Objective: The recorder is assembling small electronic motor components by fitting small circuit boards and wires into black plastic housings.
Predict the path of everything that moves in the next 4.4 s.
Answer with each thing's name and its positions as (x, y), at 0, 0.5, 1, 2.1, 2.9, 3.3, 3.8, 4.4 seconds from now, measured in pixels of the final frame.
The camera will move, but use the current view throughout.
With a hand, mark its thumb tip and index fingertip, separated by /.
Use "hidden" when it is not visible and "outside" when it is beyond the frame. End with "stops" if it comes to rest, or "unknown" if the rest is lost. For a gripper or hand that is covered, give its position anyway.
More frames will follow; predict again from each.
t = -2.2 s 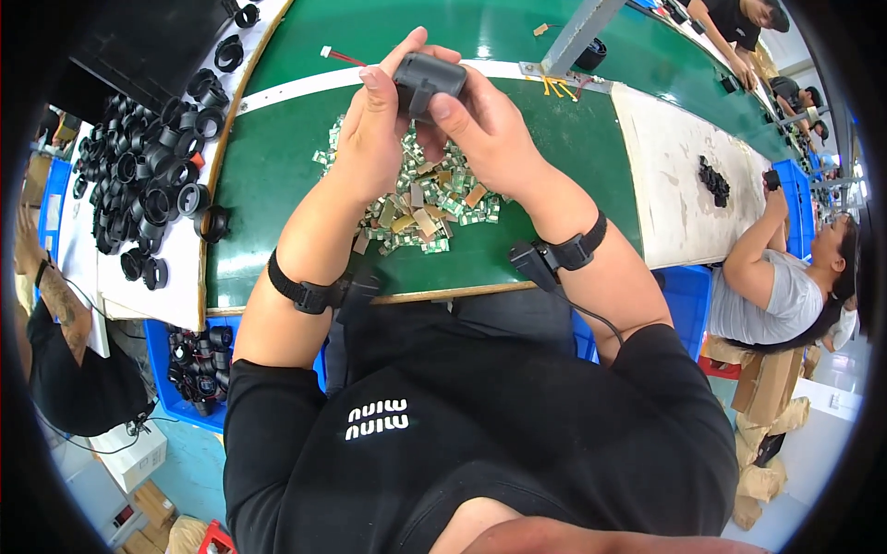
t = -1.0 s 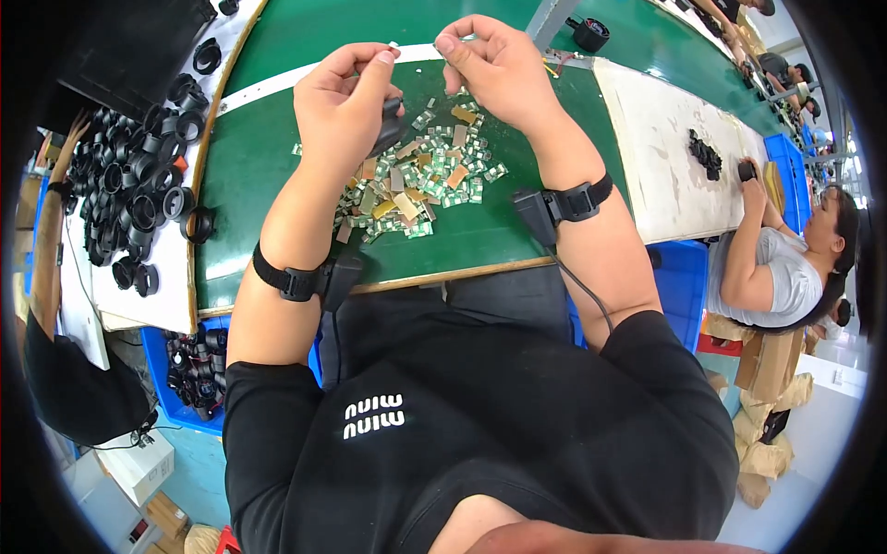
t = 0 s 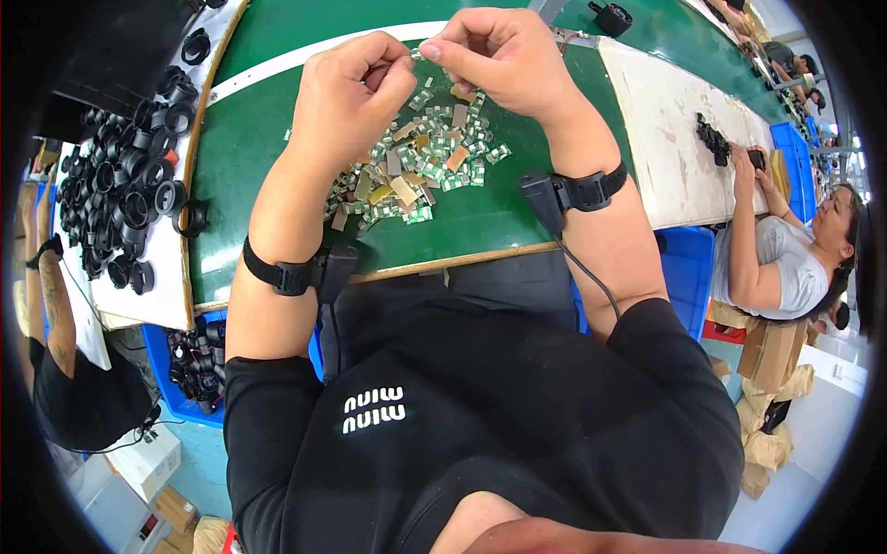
small green circuit board: (417, 54) (415, 59) (414, 53) outside outside stops
black motor with red wire: hidden hidden hidden hidden hidden (248, 384) (372, 12) (417, 30)
black plastic housing shell: hidden hidden hidden hidden hidden hidden (709, 120) (453, 28)
left hand: (406, 63)/(397, 66) (406, 66)/(400, 68) (408, 65)/(401, 69) (461, 336)/(459, 324) (279, 303)/(256, 292) (211, 403)/(273, 357) (313, 12)/outside (429, 65)/outside
right hand: (424, 53)/(435, 62) (419, 53)/(440, 63) (419, 52)/(429, 65) outside (611, 262)/(639, 251) (634, 259)/(638, 250) (665, 140)/(712, 73) outside/(433, 2)

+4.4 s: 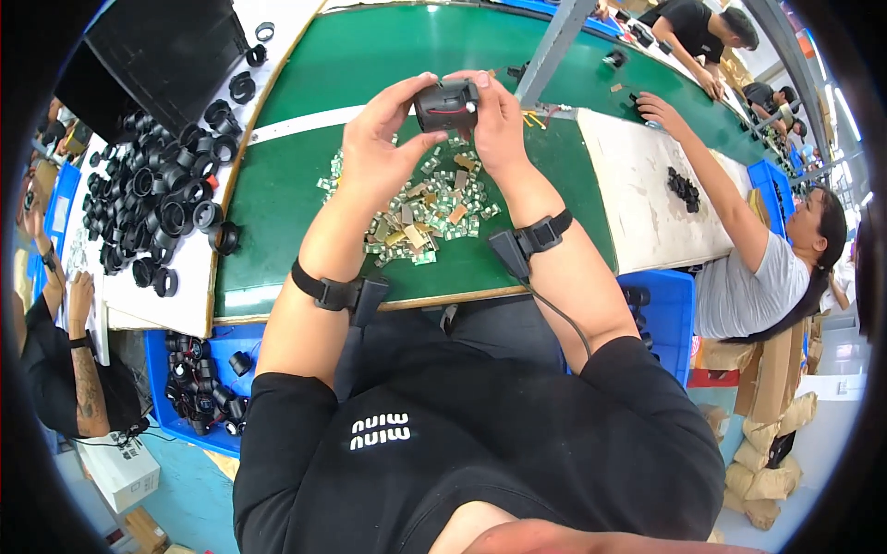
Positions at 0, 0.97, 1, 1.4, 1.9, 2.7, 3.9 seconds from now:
black motor with red wire: (435, 107) (374, 132) (373, 133) (411, 163) hidden hidden hidden
small green circuit board: hidden hidden hidden (467, 88) (447, 113) (440, 122) hidden
left hand: (442, 135)/(431, 77) (349, 97)/(354, 88) (345, 101)/(350, 92) (393, 94)/(401, 89) (435, 121)/(435, 121) (431, 129)/(430, 131) (453, 116)/(456, 111)
right hand: (472, 76)/(448, 84) (460, 112)/(459, 110) (463, 119)/(467, 113) (462, 96)/(465, 104) (455, 109)/(447, 105) (450, 119)/(443, 116) (502, 60)/(509, 47)

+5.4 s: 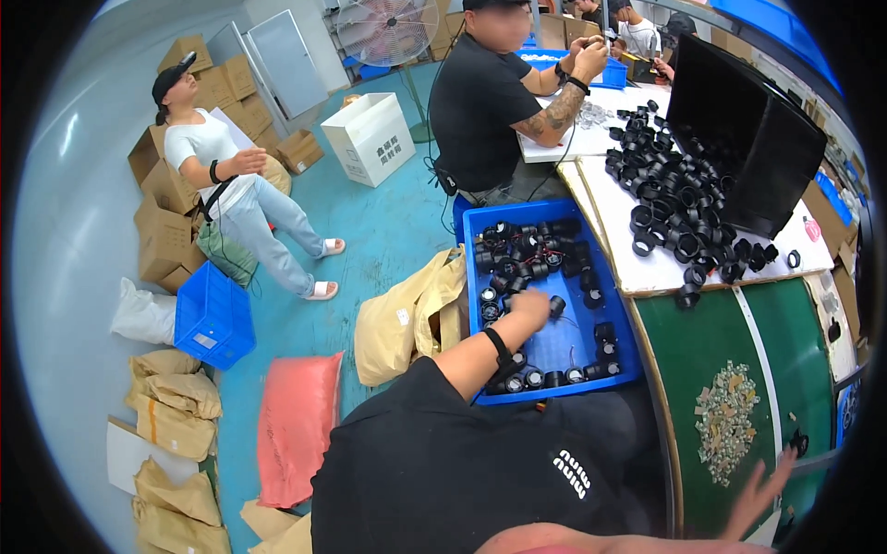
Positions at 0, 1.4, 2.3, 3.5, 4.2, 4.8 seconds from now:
black motor housing with red wire: (553, 306) (738, 335) (766, 368) (762, 391) stops
black plastic housing shell: hidden (751, 519) (771, 485) stops
left hand: (540, 311)/(538, 303) (737, 316)/(746, 324) (780, 335)/(783, 342) (782, 373)/(782, 373) (773, 396)/(773, 395) (771, 401)/(770, 400)
right hand: (767, 466)/(790, 450) (738, 522)/(759, 515) (743, 435)/(745, 426) (774, 410)/(774, 406) stops

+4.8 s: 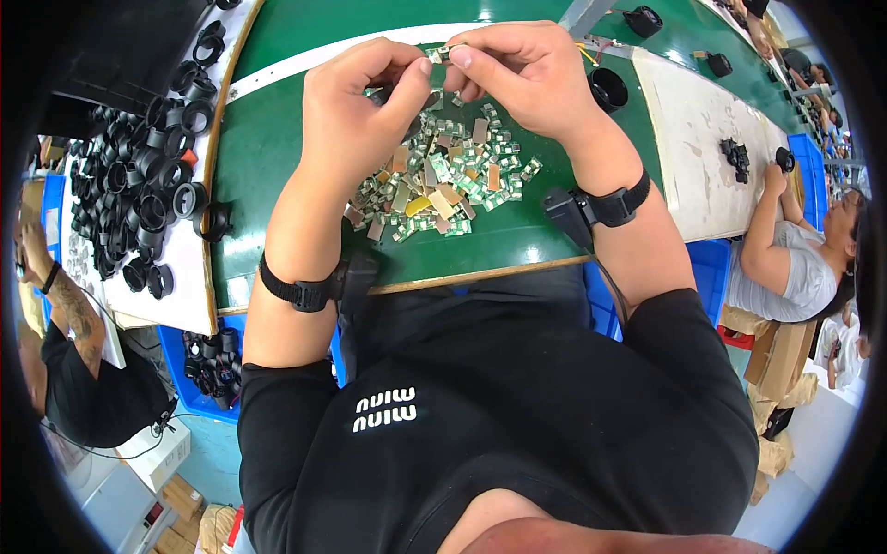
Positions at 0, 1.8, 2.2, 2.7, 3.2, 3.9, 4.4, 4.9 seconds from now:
black motor housing with red wire: (378, 94) (646, 24) stops
small green circuit board: (439, 54) (552, 1) stops
black plastic housing shell: (606, 90) (589, 94) (538, 43) (440, 73) (421, 84) (412, 103) (412, 67) (347, 69)
black motor with red wire: hidden (269, 340) (248, 179) (391, 66) (393, 82) (387, 102) hidden hidden
left hand: (424, 68)/(421, 66) (276, 340)/(271, 340) (198, 200)/(237, 140) (341, 27)/(386, 48) (361, 29)/(420, 61) (312, 36)/outside (396, 52)/(426, 22) (278, 29)/(294, 21)
right hand: (453, 57)/(439, 58) (587, 113)/(594, 44) (531, 56)/(501, 2) (442, 72)/(411, 56) (420, 73)/(414, 19) (433, 60)/(397, 45) (469, 21)/(411, 43) (454, 101)/(449, 88)

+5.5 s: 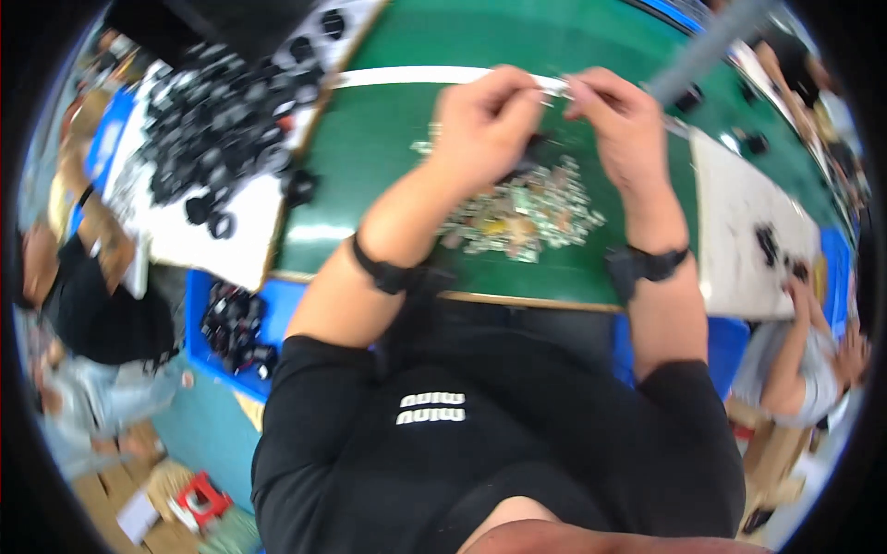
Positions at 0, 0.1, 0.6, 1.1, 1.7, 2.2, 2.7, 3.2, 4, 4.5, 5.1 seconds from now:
black plastic housing shell: (529, 152) (524, 160) hidden hidden (541, 144) (627, 59) (710, 118) stops
small green circuit board: (557, 87) (553, 97) (563, 111) (563, 119) (571, 85) (604, 26) (664, 89) stops
black plastic housing shell: hidden hidden hidden hidden hidden hidden hidden hidden (777, 258) (528, 92) (556, 121)
black motor with red wire: hidden hidden hidden hidden hidden hidden hidden hidden (346, 228) (481, 92) (533, 112)
left hand: (535, 97)/(539, 101) (534, 104)/(536, 109) (545, 113)/(543, 118) (554, 121)/(550, 124) (545, 93)/(545, 97) (347, 307)/(347, 307) (296, 163)/(277, 145) (291, 135)/(292, 117) (303, 200)/(345, 165) (459, 59)/(475, 63) (532, 165)/(532, 40)
right hand: (572, 90)/(563, 81) (568, 89)/(558, 84) (577, 109)/(566, 107) (573, 118)/(575, 129) (584, 103)/(542, 67) (621, 55)/(640, 44) (750, 285)/(755, 283) (651, 345)/(666, 335) (754, 279)/(794, 242) (524, 113)/(532, 103) (527, 151)/(550, 76)

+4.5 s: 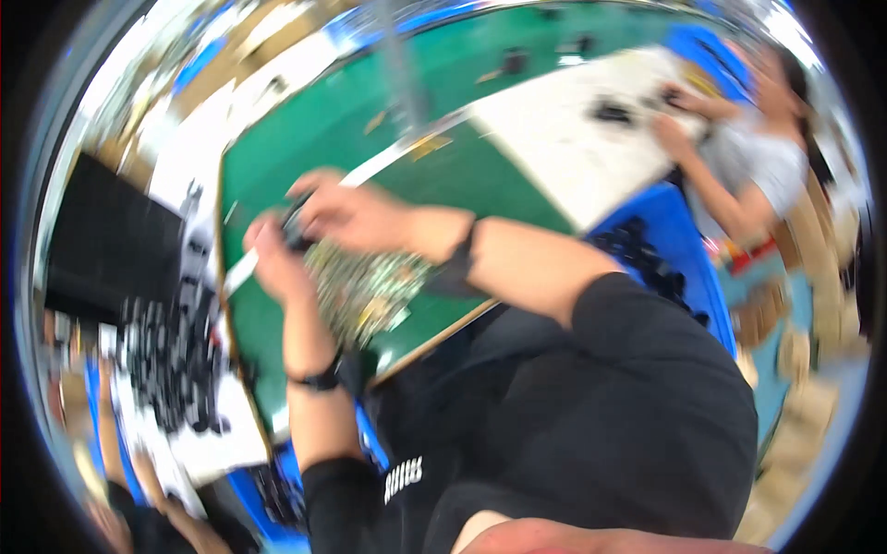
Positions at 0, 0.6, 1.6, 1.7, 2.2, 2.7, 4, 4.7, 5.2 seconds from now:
black plastic housing shell: (299, 222) (315, 233) (312, 241) (323, 243) (345, 249) (316, 241) (334, 127) (386, 112) (386, 112)
small green circuit board: hidden hidden hidden hidden (313, 208) (323, 211) (305, 157) (349, 139) (349, 139)
left hand: (261, 229)/(274, 220) (297, 284)/(269, 195) (258, 219)/(267, 205) (277, 210)/(285, 199) (319, 213)/(320, 211) (325, 215)/(324, 213) (270, 219)/(268, 214) (319, 455)/(319, 445) (284, 477)/(270, 452)
right hand: (309, 236)/(308, 226) (318, 263)/(290, 210) (368, 246)/(357, 239) (346, 206)/(335, 198) (323, 197)/(326, 197) (326, 202)/(347, 207) (330, 146)/(345, 105) (632, 239)/(645, 237) (617, 297)/(625, 293)

